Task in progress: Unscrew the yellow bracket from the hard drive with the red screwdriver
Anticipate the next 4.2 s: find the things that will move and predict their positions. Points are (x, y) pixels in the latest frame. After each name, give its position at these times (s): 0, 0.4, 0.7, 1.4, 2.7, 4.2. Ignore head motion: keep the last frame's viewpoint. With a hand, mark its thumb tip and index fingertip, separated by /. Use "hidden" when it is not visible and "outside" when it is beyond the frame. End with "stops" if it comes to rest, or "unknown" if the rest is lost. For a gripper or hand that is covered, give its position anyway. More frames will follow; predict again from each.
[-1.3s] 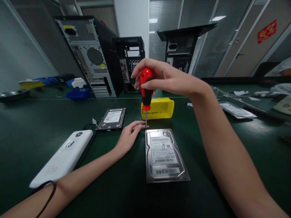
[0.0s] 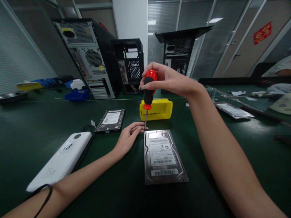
left hand: (142, 128)/(145, 124) (143, 130)/(146, 125) (143, 130)/(146, 125) (145, 132)/(146, 126) (151, 192)/(144, 123) (153, 173)/(144, 117)
right hand: (147, 89)/(144, 78) (143, 87)/(147, 83) (148, 88)/(143, 78) (149, 83)/(144, 81) (153, 87)/(152, 78) (151, 82)/(147, 71)

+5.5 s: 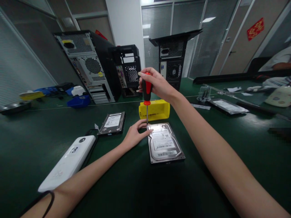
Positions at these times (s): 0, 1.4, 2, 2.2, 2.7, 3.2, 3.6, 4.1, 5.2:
left hand: (153, 130)/(149, 120) (152, 130)/(148, 121) (146, 127)/(147, 125) stops
right hand: (140, 75)/(142, 73) (142, 74)/(149, 75) (142, 72)/(135, 76) (143, 68)/(139, 75) (139, 76)/(139, 78) (138, 78)/(140, 77) (135, 80)/(140, 75) (135, 83)/(138, 75) (137, 81)/(138, 75)

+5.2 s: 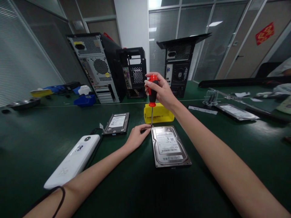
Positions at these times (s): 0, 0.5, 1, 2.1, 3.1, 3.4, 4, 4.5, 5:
right hand: (147, 82)/(147, 77) (146, 84)/(146, 77) (144, 87)/(142, 78) (143, 88)/(138, 77) (142, 89)/(141, 79) (141, 90)/(140, 79) (140, 91)/(141, 79) (143, 85)/(143, 77) (143, 89)/(148, 80)

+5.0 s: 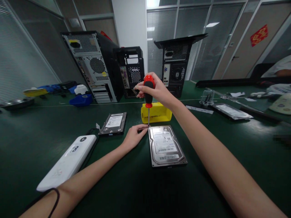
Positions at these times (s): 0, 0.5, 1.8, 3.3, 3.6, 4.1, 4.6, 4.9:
left hand: (148, 129)/(150, 127) (148, 129)/(151, 127) (146, 127)/(150, 124) (142, 128)/(145, 121) (142, 128)/(144, 121) (143, 128)/(145, 122) stops
right hand: (139, 89)/(145, 80) (142, 82)/(144, 83) (145, 78)/(148, 80) (150, 71)/(145, 78) (143, 79)/(143, 80) (143, 76)/(140, 79) (141, 78)/(137, 79) (139, 85)/(146, 85)

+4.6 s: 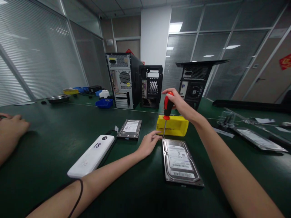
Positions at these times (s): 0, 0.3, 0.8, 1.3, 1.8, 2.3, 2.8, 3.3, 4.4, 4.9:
right hand: (168, 94)/(163, 95) (165, 100)/(170, 100) (167, 98)/(170, 98) (170, 98)/(166, 96) (167, 99)/(167, 99) (170, 97)/(165, 97) (172, 98)/(167, 92) (171, 96)/(169, 99) (169, 96)/(167, 98) (169, 100)/(166, 96)

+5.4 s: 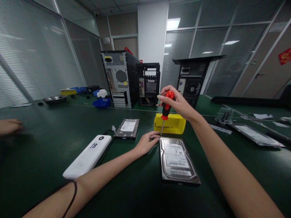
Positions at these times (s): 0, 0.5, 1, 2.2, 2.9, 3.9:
left hand: (159, 139)/(161, 133) (156, 136)/(159, 131) (157, 137)/(160, 130) (153, 143)/(162, 133) stops
right hand: (161, 97)/(162, 95) (161, 96)/(164, 96) (160, 96)/(164, 95) (164, 93)/(162, 93) stops

